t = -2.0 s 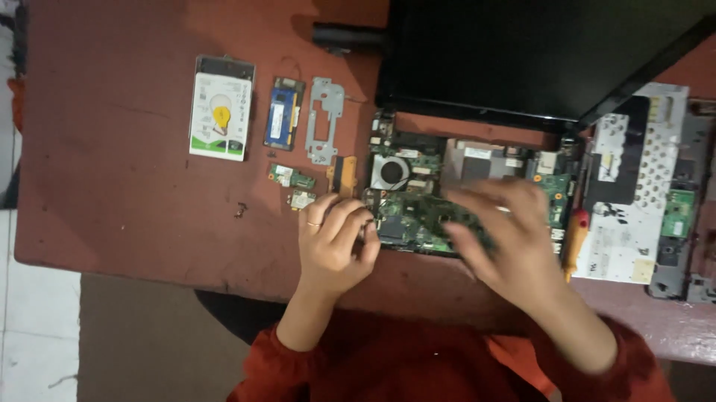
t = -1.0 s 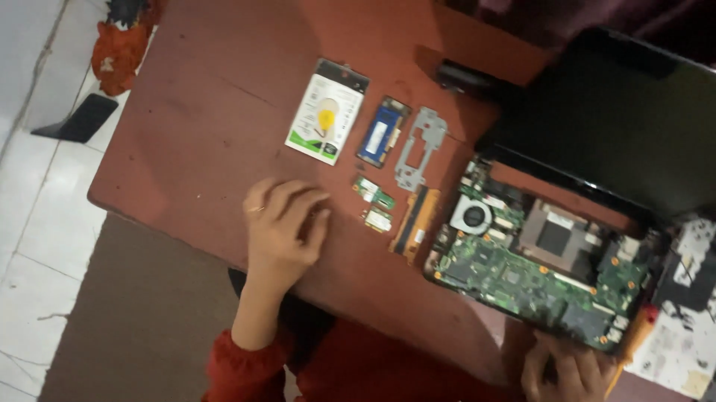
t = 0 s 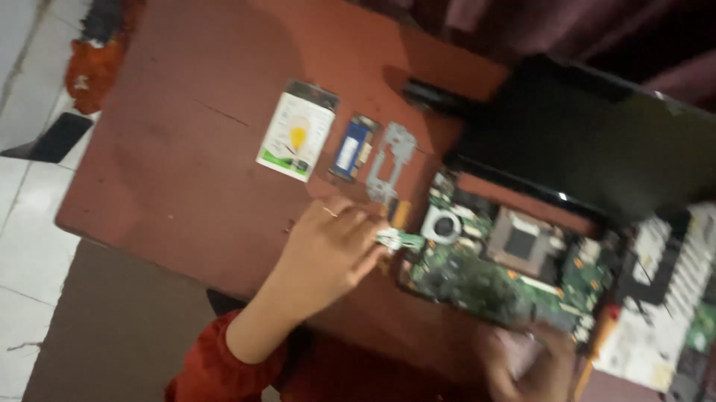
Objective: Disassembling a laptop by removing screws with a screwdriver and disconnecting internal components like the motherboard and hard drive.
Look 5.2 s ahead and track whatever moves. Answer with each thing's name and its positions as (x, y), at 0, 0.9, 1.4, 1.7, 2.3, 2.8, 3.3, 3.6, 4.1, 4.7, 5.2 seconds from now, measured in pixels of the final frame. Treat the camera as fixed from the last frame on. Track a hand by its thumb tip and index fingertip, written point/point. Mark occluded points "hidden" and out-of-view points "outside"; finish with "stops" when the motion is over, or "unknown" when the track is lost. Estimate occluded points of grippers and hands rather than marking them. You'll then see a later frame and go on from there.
small green circuit board: (398, 240) (411, 286) (409, 290) (421, 276) (427, 274) (425, 271) hidden hidden hidden (421, 274) (422, 282)
left hand: (384, 247)/(387, 226) (397, 292)/(413, 272) (398, 287)/(422, 278) (406, 268)/(434, 268) (414, 298)/(435, 250) (410, 289)/(429, 253) (418, 261)/(427, 258) (407, 270)/(429, 257) (408, 270)/(415, 274) (403, 289)/(418, 264) (425, 269)/(425, 267)

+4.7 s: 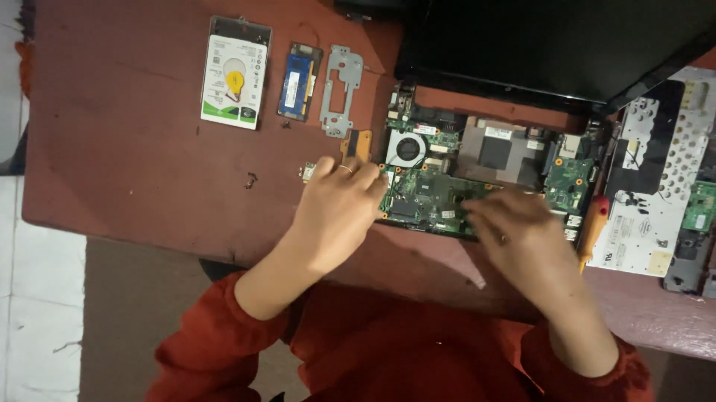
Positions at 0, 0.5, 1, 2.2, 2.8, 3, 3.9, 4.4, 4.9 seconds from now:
short white ribbon cable: (449, 214) (443, 223) (403, 196) (408, 202) (403, 202) (403, 201) (404, 201) (404, 200) hidden
left hand: (372, 209)/(380, 179) (386, 182)/(386, 180) (399, 200)/(396, 182) (382, 191)/(384, 186) (384, 189)/(384, 183) (382, 192)/(382, 185) (383, 189)/(382, 186) (382, 191)/(380, 189) (385, 190)/(383, 192)
right hand: (473, 216)/(469, 205) (453, 225)/(452, 215) (408, 197)/(412, 185) (422, 206)/(426, 193) (418, 208)/(421, 200) (417, 207)/(422, 201) (418, 207)/(422, 200) (418, 206)/(420, 202) (416, 211)/(409, 204)

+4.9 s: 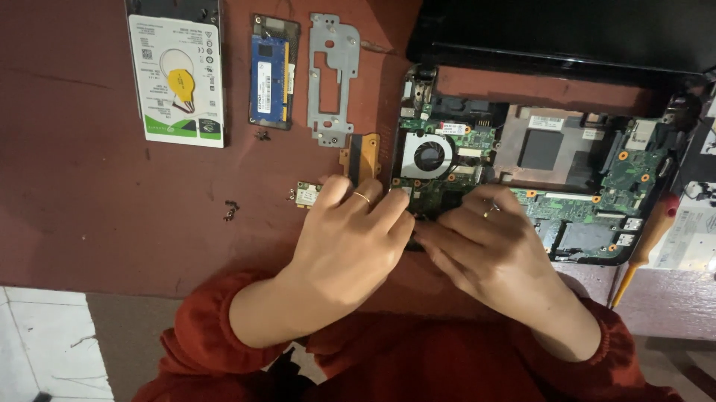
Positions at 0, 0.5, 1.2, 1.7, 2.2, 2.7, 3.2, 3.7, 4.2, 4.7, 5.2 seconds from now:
left hand: (392, 219)/(390, 224) (391, 216)/(390, 226) (390, 220)/(387, 216) (391, 223)/(387, 217) (391, 227)/(393, 212) (386, 222)/(387, 220) (388, 223)/(388, 214) (388, 223)/(385, 218) (388, 229)/(382, 224) (234, 249)/(201, 236) (202, 234)/(166, 206)
right hand: (432, 240)/(423, 234) (433, 243)/(420, 236) (419, 234)/(416, 228) (412, 238)/(410, 223) (413, 237)/(410, 226) (416, 235)/(412, 225) (416, 235)/(413, 228) (432, 246)/(423, 234) (417, 255)/(407, 228) (516, 278)/(511, 267) (522, 268)/(511, 261)

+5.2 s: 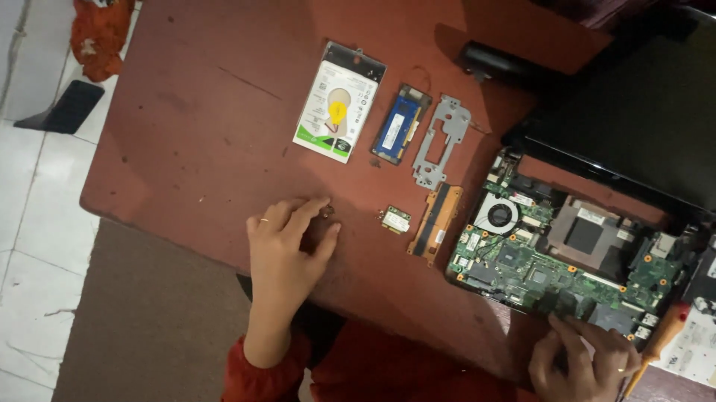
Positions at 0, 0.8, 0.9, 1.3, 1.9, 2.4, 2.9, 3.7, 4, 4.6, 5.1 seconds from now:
yellow screwdriver with red cap: (654, 347) (654, 347) (654, 347) (654, 347) (711, 362) outside (661, 347) (643, 329) (636, 334) (641, 329) (693, 335)
tiny black screw: hidden hidden hidden hidden hidden hidden (656, 263) (655, 248) (652, 243) (661, 241) (678, 239)
left hand: (335, 228)/(325, 199) (336, 200)/(335, 194) (339, 197)/(334, 188) (336, 188)/(314, 194) (436, 200)/(437, 166) (657, 219)/(675, 204) (653, 235)/(673, 243) (642, 231)/(657, 231) (648, 230)/(660, 228) (654, 231)/(668, 232) (671, 233)/(686, 235)
right hand: (562, 333)/(556, 321) (568, 338)/(570, 329) (576, 341)/(580, 332) (694, 374)/outside (710, 381)/outside outside (649, 359)/(676, 364) (624, 338)/(649, 339) (624, 336)/(642, 338) (626, 334)/(640, 332) (689, 342)/(691, 332)

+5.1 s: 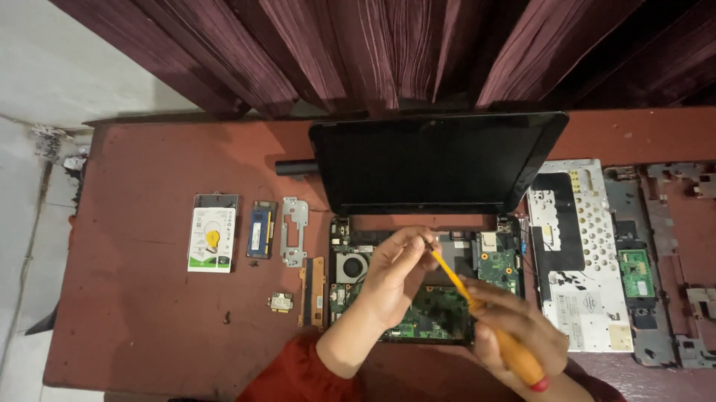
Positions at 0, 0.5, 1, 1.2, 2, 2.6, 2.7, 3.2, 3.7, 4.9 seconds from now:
yellow screwdriver with red cap: (484, 315) (554, 284) (479, 265) (426, 252) (388, 248) (377, 252) (377, 248) (378, 246) (371, 252) (388, 241)
left hand: (420, 243)/(431, 241) (362, 234)/(352, 203) (359, 251)/(346, 239) (353, 250)/(349, 236) (360, 260)/(351, 250) (380, 273)/(377, 235) (380, 267)/(379, 240) (389, 290)/(377, 216) (381, 267)/(387, 215) (394, 265)/(384, 233)
right hand: (474, 322)/(480, 313) (571, 271)/(561, 283) (504, 242)/(485, 241) (415, 231)/(434, 228) (378, 229)/(396, 215) (359, 230)/(398, 251) (356, 242)/(395, 230) (356, 231)/(392, 236) (386, 259)/(371, 240) (384, 238)/(401, 243)

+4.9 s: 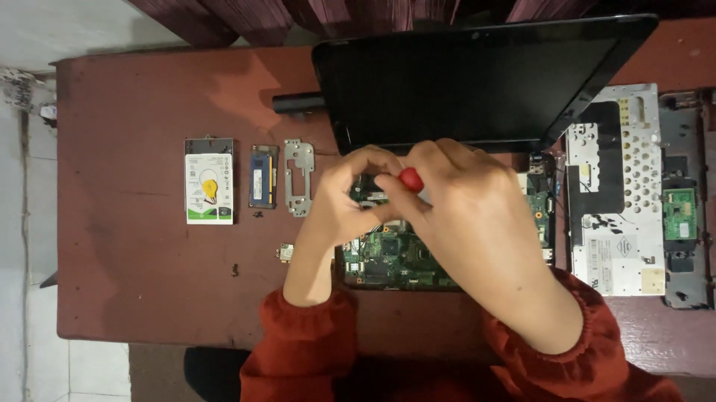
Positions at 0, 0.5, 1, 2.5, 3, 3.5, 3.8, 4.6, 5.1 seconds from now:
yellow screwdriver with red cap: (406, 181) (398, 187) (373, 192) (525, 198) (484, 211) (457, 231) (464, 250) (459, 227) (449, 196)
tiny black screw: hidden hidden hidden hidden (364, 235) (343, 247) (347, 255) hidden hidden
left hand: (410, 210)/(398, 174) (404, 207)/(410, 188) (314, 232)/(317, 193) (235, 264)/(227, 260) (371, 244)/(348, 242) (347, 260)/(326, 246) (349, 265)/(332, 243) (358, 291)/(311, 192) (405, 265)/(387, 215)
right hand: (402, 178)/(423, 182) (375, 217)/(405, 179) (368, 195)/(369, 170) (554, 226)/(562, 216) (509, 185)/(563, 175) (481, 216)/(525, 202) (490, 245)/(520, 222) (483, 221)/(520, 210) (440, 187)/(466, 176)

